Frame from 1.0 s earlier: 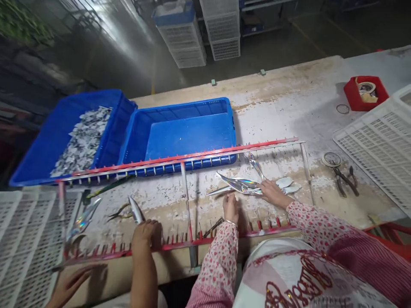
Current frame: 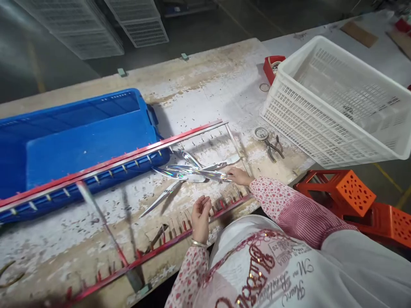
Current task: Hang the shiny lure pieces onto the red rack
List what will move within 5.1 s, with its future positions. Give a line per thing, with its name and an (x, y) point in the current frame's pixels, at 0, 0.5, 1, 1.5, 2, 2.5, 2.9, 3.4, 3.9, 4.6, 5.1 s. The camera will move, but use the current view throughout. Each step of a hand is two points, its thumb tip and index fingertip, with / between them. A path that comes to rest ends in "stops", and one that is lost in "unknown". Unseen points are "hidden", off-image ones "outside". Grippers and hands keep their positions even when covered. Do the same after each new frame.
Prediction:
shiny silver lure piece: (209, 175) (192, 189) (213, 190) (216, 191) (217, 187) (225, 155) (223, 152) (228, 157) stops
shiny silver lure piece: hidden (213, 166) (213, 166) (213, 166) (213, 166) (213, 166) (213, 166) (213, 166) (208, 166) (194, 174) (183, 200)
left hand: (209, 201)/(204, 197) (201, 186)/(202, 184) (224, 186)/(219, 186) (227, 188)/(222, 189) (232, 186)/(225, 183) (234, 167)/(233, 171) (230, 160)/(231, 166) (229, 164)/(225, 163) (198, 175)/(196, 172) (187, 194)/(178, 180) (187, 197)/(185, 194)
right hand: (227, 178)/(226, 177) (244, 188)/(243, 189) (241, 192)/(241, 193) (242, 192)/(241, 194) (243, 194)/(242, 195) (230, 141)/(226, 139) (228, 135)/(218, 125) (228, 136)/(218, 124) (222, 162)/(216, 156) (209, 192)/(211, 186) (228, 199)/(227, 197)

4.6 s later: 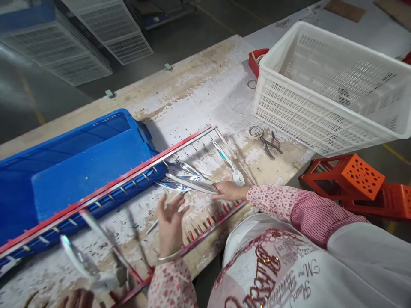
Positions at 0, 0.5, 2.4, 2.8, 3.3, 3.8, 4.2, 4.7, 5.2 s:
shiny silver lure piece: (193, 185) (184, 213) (199, 166) (192, 164) (200, 172) stops
shiny silver lure piece: hidden hidden (187, 169) (187, 169) (187, 169) (191, 171) (190, 172) (188, 198) (182, 213)
left hand: (186, 207)/(177, 194) (188, 209)/(187, 206) (212, 173)/(216, 176) (207, 171)/(212, 177) (210, 186)/(206, 177) (179, 216)/(185, 209) (187, 197)/(186, 187) (184, 214)/(176, 201) unknown
right hand: (210, 199)/(212, 193) (231, 203)/(231, 201) (200, 142)/(194, 131) (201, 143)/(195, 133) (201, 145)/(196, 133) (202, 186)/(198, 183) (200, 186)/(194, 182) (203, 208)/(202, 207) (217, 206)/(216, 202)

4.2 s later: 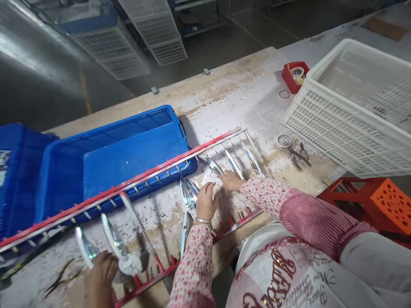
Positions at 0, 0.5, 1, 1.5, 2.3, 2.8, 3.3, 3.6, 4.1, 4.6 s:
shiny silver lure piece: (216, 170) (217, 195) (209, 209) (201, 223) (207, 220) (230, 186) (221, 189) (204, 212) (210, 188) (215, 179)
left hand: (215, 194)/(215, 184) (214, 210)/(208, 196) unknown
right hand: (225, 185)/(220, 180) (232, 208)/(231, 207) (241, 208)/(240, 204) (236, 215)/(238, 214) (237, 217)/(237, 213) (236, 218)/(239, 217) (238, 219)/(239, 215) (237, 221)/(236, 215) (221, 167)/(219, 163) (217, 153)/(212, 143)

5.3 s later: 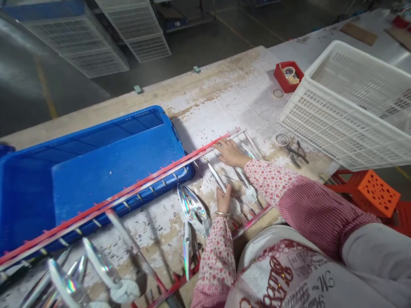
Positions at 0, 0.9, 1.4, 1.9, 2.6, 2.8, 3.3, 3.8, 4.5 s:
shiny silver lure piece: (220, 183) (227, 191) stops
shiny silver lure piece: (198, 209) (198, 209) (209, 231) (180, 260) (182, 266) (188, 261) (189, 261) (197, 207) (202, 197)
left hand: (229, 182)/(228, 187) (198, 229)/(190, 227) (203, 240)/(201, 241) (190, 240)/(187, 237) (194, 242)/(191, 240) (202, 240)/(195, 239) (207, 237)/(200, 237) (212, 208)/(211, 212) (211, 201)/(207, 199)
right hand: (219, 156)/(212, 145) (239, 224)/(236, 226) (214, 244)/(212, 235) (209, 252)/(205, 242) (225, 231)/(225, 229) (224, 233)/(225, 231) (223, 234)/(225, 229) (203, 178)/(204, 175) (199, 162)/(197, 151)

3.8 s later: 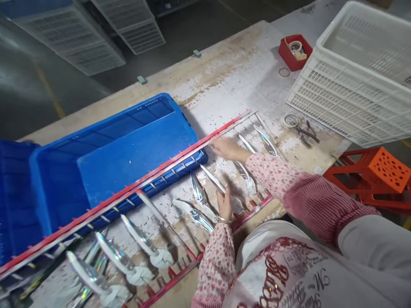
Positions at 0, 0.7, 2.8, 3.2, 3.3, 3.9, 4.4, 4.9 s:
left hand: (228, 187)/(227, 192) (225, 182)/(221, 182) unknown
right hand: (217, 161)/(217, 158) (211, 146)/(208, 136) (228, 223)/(228, 223) (209, 188)/(211, 187) (198, 158)/(196, 153) (200, 155)/(195, 145) (211, 186)/(206, 185) (205, 234)/(201, 227)

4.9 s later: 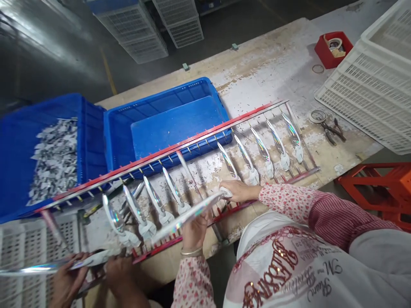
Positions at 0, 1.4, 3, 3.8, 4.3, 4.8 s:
shiny silver lure piece: hidden (193, 222) (206, 182) (210, 174) stops
right hand: (223, 198)/(220, 192) (224, 210)/(226, 206) (225, 169)/(222, 167) (215, 144)/(213, 131) (278, 182)/(274, 180) (281, 197)/(277, 198)

